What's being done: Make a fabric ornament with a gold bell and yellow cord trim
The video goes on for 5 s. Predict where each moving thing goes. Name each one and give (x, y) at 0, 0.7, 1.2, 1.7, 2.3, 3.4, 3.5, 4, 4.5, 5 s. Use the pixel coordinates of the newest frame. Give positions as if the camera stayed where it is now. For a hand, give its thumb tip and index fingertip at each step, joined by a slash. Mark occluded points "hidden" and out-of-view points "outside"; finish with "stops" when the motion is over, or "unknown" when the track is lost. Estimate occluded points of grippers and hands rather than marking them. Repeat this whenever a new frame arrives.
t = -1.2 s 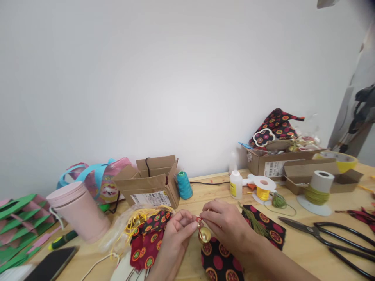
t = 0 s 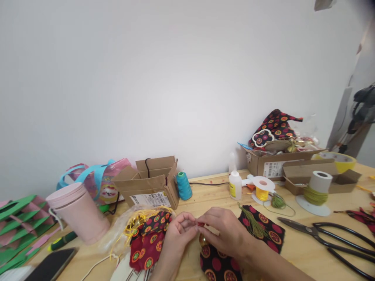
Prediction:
gold bell on red cord: (203, 239) (207, 247) (204, 244) (202, 246) (201, 247) (207, 234) stops
left hand: (201, 226)/(195, 223) (207, 234)/(204, 227) (210, 232)/(207, 228) (205, 227)/(206, 228) (205, 225)/(205, 227) (201, 221)/(200, 221) (201, 221)/(199, 220) (201, 223)/(197, 224) (204, 226)/(203, 223) (203, 224)/(202, 226)
right hand: (202, 228)/(196, 226) (206, 203)/(205, 213) (207, 201)/(207, 212) (207, 201)/(206, 212) (203, 208)/(206, 217) (202, 218)/(199, 220) (202, 220)/(198, 222) (203, 224)/(198, 226) stops

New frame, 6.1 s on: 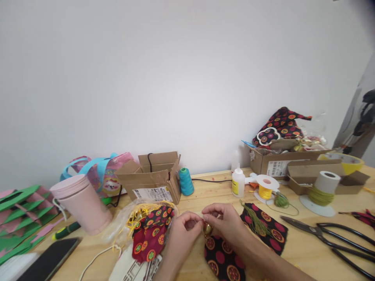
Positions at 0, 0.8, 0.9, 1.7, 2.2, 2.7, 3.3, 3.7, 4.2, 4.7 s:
right hand: (204, 216)/(202, 214) (201, 216)/(201, 211) (201, 216)/(200, 211) (202, 219)/(200, 213) (203, 222)/(200, 214) (204, 217)/(203, 210) (204, 224)/(200, 214) stops

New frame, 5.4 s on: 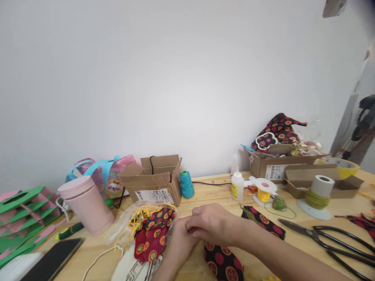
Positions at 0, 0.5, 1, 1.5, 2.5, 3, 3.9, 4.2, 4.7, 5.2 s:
left hand: (201, 232)/(202, 237) (206, 227)/(205, 233) (207, 228)/(208, 231) (207, 226)/(205, 217) (206, 222)/(200, 221) stops
right hand: (195, 232)/(191, 235) (200, 224)/(194, 228) (200, 223)/(195, 227) (208, 216)/(205, 217) (208, 219)/(199, 208) (208, 222)/(197, 209) (205, 222)/(197, 216) (205, 222)/(200, 227) (208, 219)/(200, 218) (211, 219)/(201, 215)

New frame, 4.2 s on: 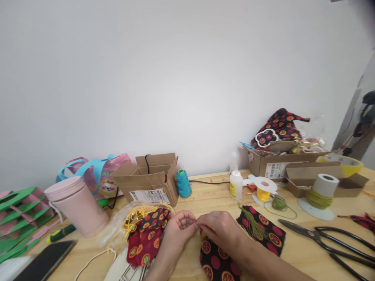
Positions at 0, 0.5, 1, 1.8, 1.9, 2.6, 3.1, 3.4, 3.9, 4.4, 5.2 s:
left hand: (202, 223)/(195, 222) (202, 223)/(196, 221) (202, 222)/(196, 220) (204, 226)/(195, 226) (203, 226)/(195, 226) (202, 224)/(194, 224) (203, 223)/(195, 224) (203, 223)/(201, 218) (208, 231)/(206, 225) (210, 230)/(206, 225) (207, 229)/(206, 222)
right hand: (201, 224)/(196, 229) (204, 221)/(197, 219) (207, 221)/(198, 216) (204, 217)/(200, 224) (204, 219)/(200, 225) (202, 228)/(198, 229) (205, 220)/(201, 228) (205, 212)/(202, 219) (202, 207)/(203, 217) stops

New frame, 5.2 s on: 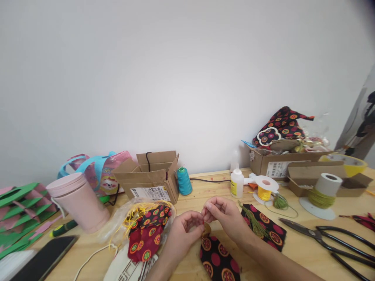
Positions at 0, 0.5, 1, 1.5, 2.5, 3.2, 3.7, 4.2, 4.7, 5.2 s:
black patterned fabric ornament: (219, 259) (219, 259) (219, 258) (221, 260) (222, 259) (221, 258) (241, 251) (247, 203) (209, 181) (201, 181)
gold bell on red cord: (206, 230) (207, 231) (209, 231) (211, 239) (213, 237) (211, 230) (228, 207) (245, 186) (231, 207) (237, 213)
left hand: (208, 226)/(206, 219) (206, 226)/(207, 224) (209, 226)/(210, 228) (208, 225)/(211, 226) (211, 223)/(217, 232) (207, 221)/(213, 218) (203, 218)/(202, 206) (244, 202)/(240, 190) (211, 175)/(230, 176) (217, 175)/(220, 171)
right hand: (205, 203)/(205, 212) (206, 202)/(206, 212) (205, 204)/(207, 214) (209, 198)/(210, 208) (208, 199)/(209, 210) (201, 214)/(203, 215) (220, 186)/(220, 190) (247, 149)/(242, 154) (236, 211)/(236, 214) (249, 210)/(246, 214)

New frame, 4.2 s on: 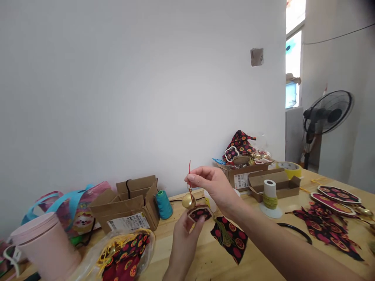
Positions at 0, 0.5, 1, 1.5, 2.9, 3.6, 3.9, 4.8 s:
black patterned fabric ornament: (200, 214) (176, 201) (168, 202) (178, 252) hidden (174, 259) stops
gold bell on red cord: (188, 201) (199, 221) (200, 226) (221, 255) (211, 252) (211, 251) (212, 250) (214, 248)
left hand: (206, 215)/(205, 205) (166, 196)/(183, 195) (170, 196)/(176, 193) (176, 237)/(174, 230) (209, 239)/(208, 246) (210, 238)/(212, 247) (210, 239)/(211, 247) (211, 239)/(215, 248)
right hand: (189, 175)/(189, 178) (204, 225)/(202, 227) (209, 221)/(209, 225) (227, 246)/(227, 252) (217, 246)/(214, 246) (209, 240)/(206, 241) (210, 237)/(209, 242) (209, 231)/(210, 240)

